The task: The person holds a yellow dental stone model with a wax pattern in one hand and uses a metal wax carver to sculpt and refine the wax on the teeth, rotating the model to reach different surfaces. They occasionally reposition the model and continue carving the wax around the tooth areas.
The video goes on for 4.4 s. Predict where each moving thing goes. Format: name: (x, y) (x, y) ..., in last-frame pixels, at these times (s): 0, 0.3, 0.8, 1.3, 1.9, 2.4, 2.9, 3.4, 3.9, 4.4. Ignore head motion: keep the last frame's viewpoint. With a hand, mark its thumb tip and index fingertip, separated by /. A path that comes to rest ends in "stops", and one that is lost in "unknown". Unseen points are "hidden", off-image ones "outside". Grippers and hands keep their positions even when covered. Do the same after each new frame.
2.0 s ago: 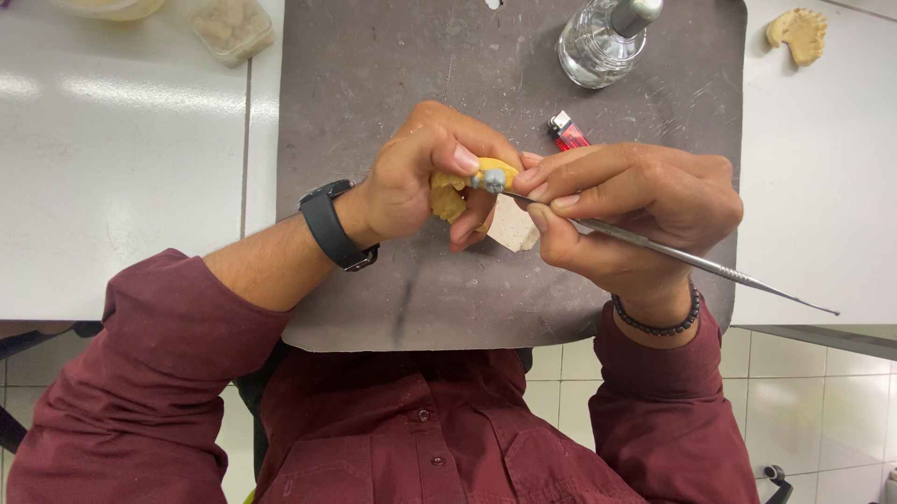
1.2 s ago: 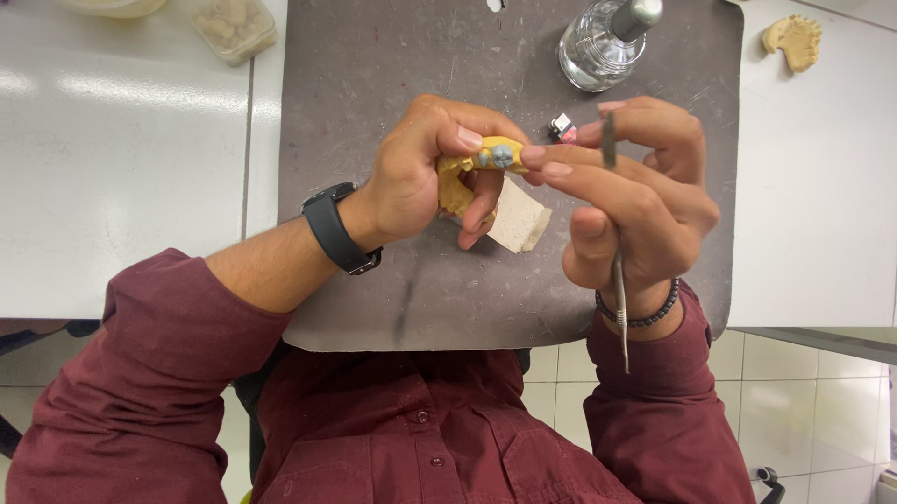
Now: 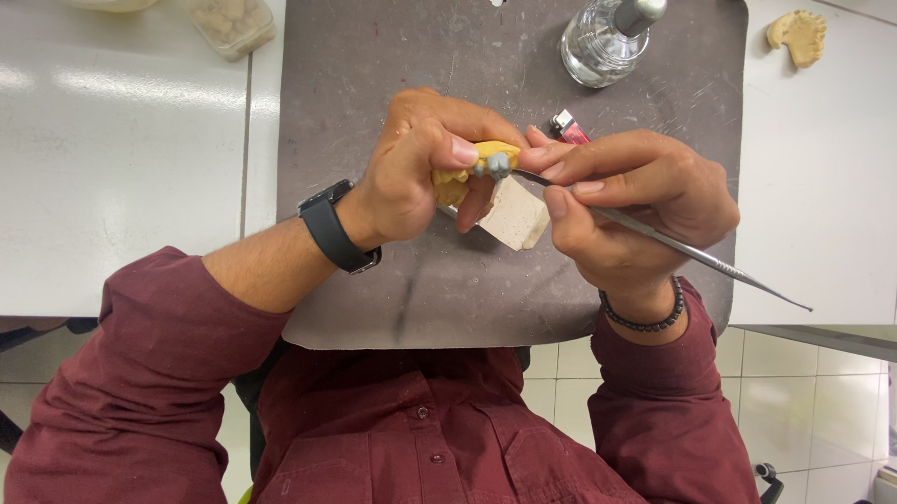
metal wax carver: (659, 238) (658, 238) (662, 233) (662, 232) (664, 231) (663, 236) (663, 234) (593, 232) (702, 253) (679, 195)
left hand: (458, 150)/(529, 163) (455, 151)/(528, 166) (454, 149)/(524, 167) (454, 150)/(525, 167) (453, 151)/(526, 171) (451, 153)/(526, 169) (452, 147)/(526, 170) (462, 128)/(529, 162) (460, 147)/(526, 177) (463, 147)/(530, 175)
right hand: (549, 178)/(595, 180) (545, 181)/(588, 184) (548, 183)/(593, 184) (547, 179)/(591, 183) (551, 179)/(594, 183) (543, 182)/(589, 185) (548, 182)/(589, 186) (558, 147)/(517, 167) (679, 178)/(635, 108) (675, 145)/(633, 111)

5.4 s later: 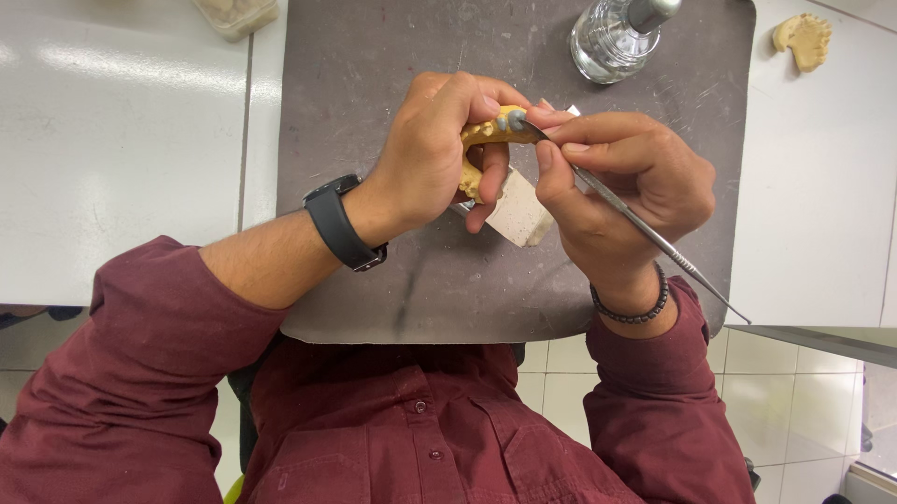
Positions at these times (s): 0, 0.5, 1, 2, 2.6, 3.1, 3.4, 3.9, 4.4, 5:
yellow dental model with blue wax teeth: (481, 136) (482, 136) (485, 151) (471, 126) (467, 141) (459, 145) (463, 148) (473, 141) (483, 151) (550, 98)
metal wax carver: (631, 217) (635, 221) (677, 211) (674, 197) (638, 195) (630, 206) (634, 207) (631, 206) (630, 211) (673, 180)
left hand: (472, 95)/(545, 132) (475, 94)/(542, 132) (483, 120)/(549, 151) (465, 78)/(548, 101) (476, 85)/(555, 123) (471, 90)/(536, 147) (474, 95)/(542, 142) (471, 106)/(534, 123) (476, 123)/(540, 134) (529, 124)/(530, 51)
right hand: (543, 138)/(580, 151) (540, 142)/(577, 155) (617, 136)/(652, 140) (626, 120)/(652, 109) (527, 145)/(573, 128) (514, 168)/(562, 145) (521, 164)/(573, 136) (532, 142)/(573, 131) (535, 152)/(579, 146) (611, 105)/(640, 89)

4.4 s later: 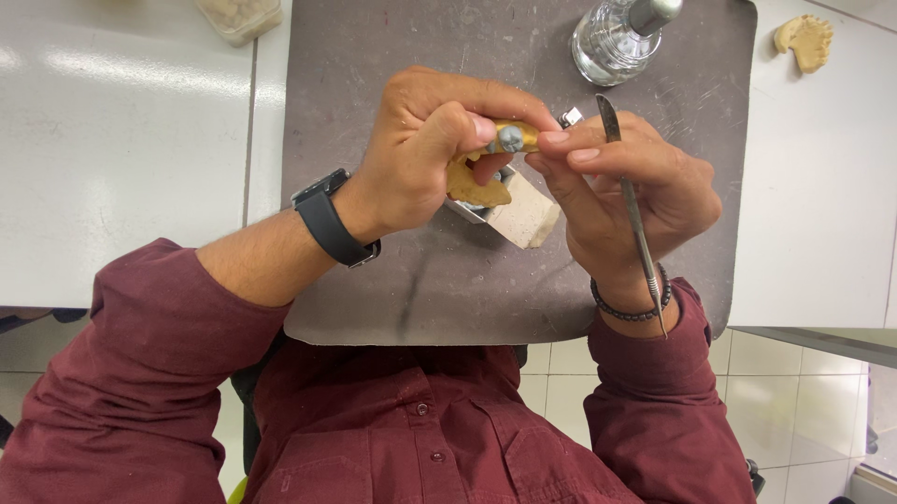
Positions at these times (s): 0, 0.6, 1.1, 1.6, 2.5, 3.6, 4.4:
yellow dental model with blue wax teeth: (485, 154) (552, 101) (518, 88) (511, 77) (511, 82) (438, 122) (454, 147)
metal wax carver: (632, 213) (675, 182) (630, 157) (613, 142) (617, 140) (584, 171) (593, 211)
left hand: (478, 126)/(542, 136) (531, 126)/(532, 54) (512, 145)/(473, 96) (504, 132)/(472, 91) (508, 134)/(479, 94) (427, 75)/(485, 118) (449, 100)/(510, 146)
right hand: (537, 154)/(581, 148) (612, 107)/(641, 91) (555, 96)/(571, 62) (540, 79)/(556, 50) (544, 77)/(554, 48) (533, 111)/(543, 100) (516, 145)/(543, 155)

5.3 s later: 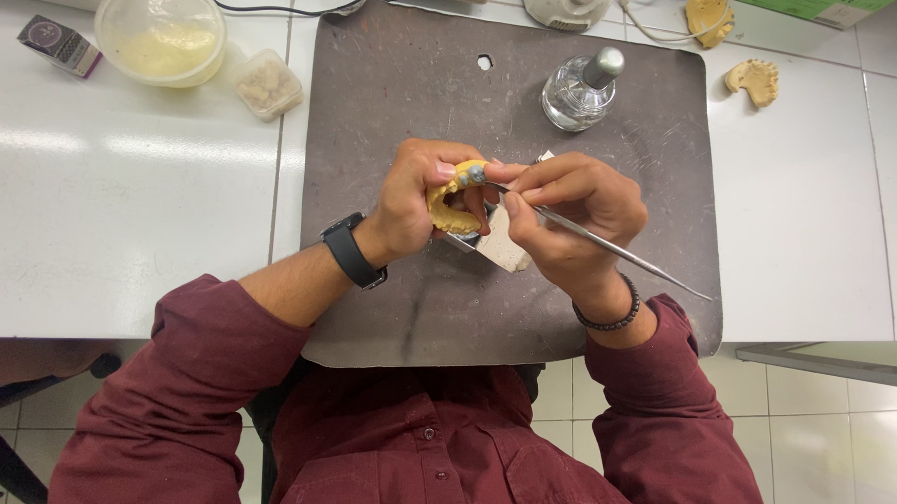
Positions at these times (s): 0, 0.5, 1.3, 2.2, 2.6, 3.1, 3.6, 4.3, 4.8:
yellow dental model with blue wax teeth: (448, 193) (448, 199) (453, 197) (477, 162) (471, 173) (467, 167) (466, 167) (470, 171) (481, 167)
metal wax carver: (596, 239) (597, 254) (603, 264) (579, 220) (576, 230) (565, 227) (562, 228) (562, 229) (560, 222)
left hand: (441, 163)/(501, 185) (441, 164)/(501, 198) (448, 171)/(497, 195) (462, 154)/(479, 165) (451, 170)/(473, 164) (465, 180)/(483, 152) (481, 180)/(485, 162) (483, 188)/(483, 168) (480, 178)/(473, 176)
right hand: (508, 193)/(532, 199) (515, 199)/(544, 203) (519, 195)/(544, 203) (500, 172)/(518, 146) (491, 187)/(515, 162) (486, 182)/(512, 158) (485, 181)/(513, 163) (487, 181)/(519, 164) (493, 168)/(512, 134)

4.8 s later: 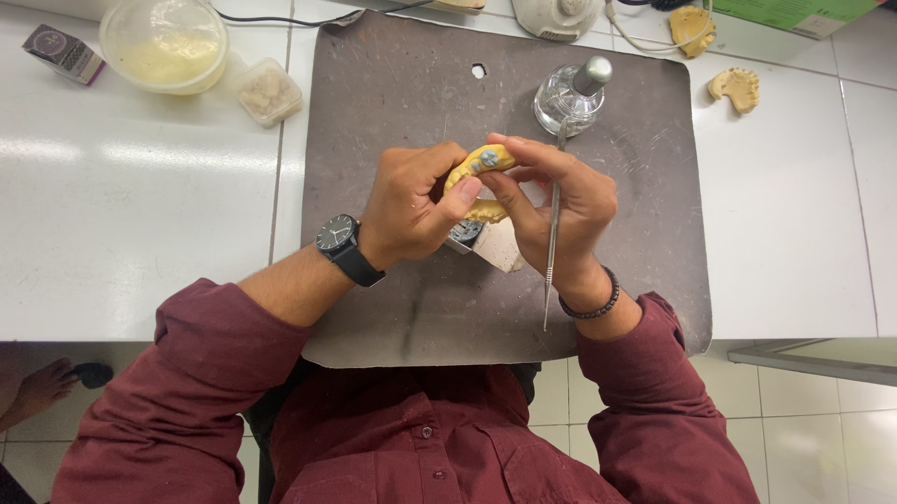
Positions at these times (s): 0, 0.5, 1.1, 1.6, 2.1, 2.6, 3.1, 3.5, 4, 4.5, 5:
yellow dental model with blue wax teeth: (476, 171) (465, 176) (470, 172) (467, 159) (469, 159) (470, 162) (465, 168) (462, 194) (478, 201) (481, 200) (462, 196)
metal wax carver: (554, 224) (556, 224) (561, 224) (558, 218) (560, 220) (559, 219) (575, 223) (578, 234) (589, 230) (591, 219) (555, 229)
left hand: (475, 181)/(468, 180) (472, 175)/(463, 185) (459, 153)/(461, 175) (468, 141)/(474, 144) (471, 145)/(480, 140) (471, 140)/(484, 147) (506, 213)/(492, 132) (512, 252)/(501, 159) (516, 275)/(516, 152) (522, 239)/(518, 136) (511, 202)/(481, 148)
right hand: (487, 172)/(506, 139) (486, 176)/(504, 168) (492, 176)/(505, 159) (491, 168)/(504, 150) (495, 170)/(509, 152) (493, 167)/(506, 150) (507, 167)/(518, 158) (505, 186)/(520, 175) (524, 180)/(535, 162) (523, 157)/(526, 144) (509, 189)/(519, 169)

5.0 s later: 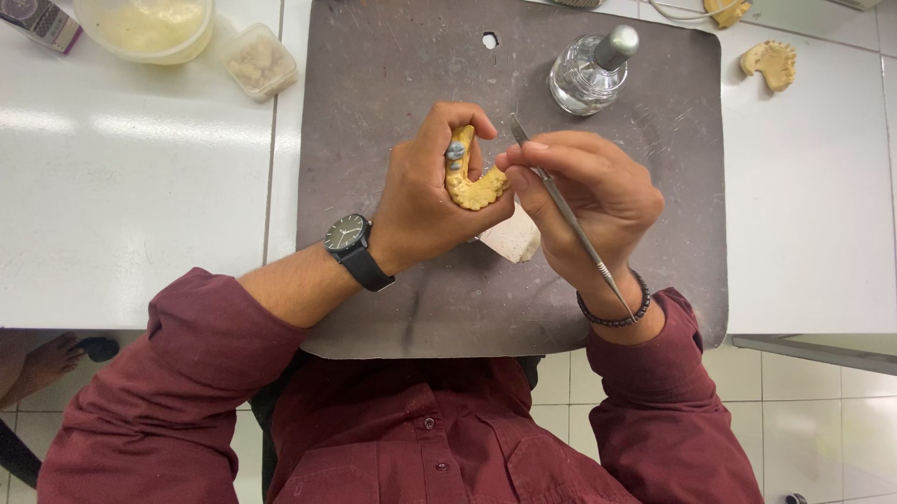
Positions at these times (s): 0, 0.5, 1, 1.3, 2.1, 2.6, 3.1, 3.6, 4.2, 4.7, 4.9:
metal wax carver: (568, 217) (579, 232) (576, 234) (576, 234) (579, 235) (581, 236) (578, 239) (579, 238) (578, 237) (579, 239) (585, 236)
right hand: (519, 173)/(531, 152) (492, 177)/(513, 180) (488, 181)/(514, 187) (487, 182)/(512, 189) (490, 186)/(516, 191) (489, 189)/(517, 191) (489, 190)/(513, 193) (488, 190)/(515, 195) (488, 190)/(511, 194) (487, 192)/(515, 195) (497, 189)/(523, 192)

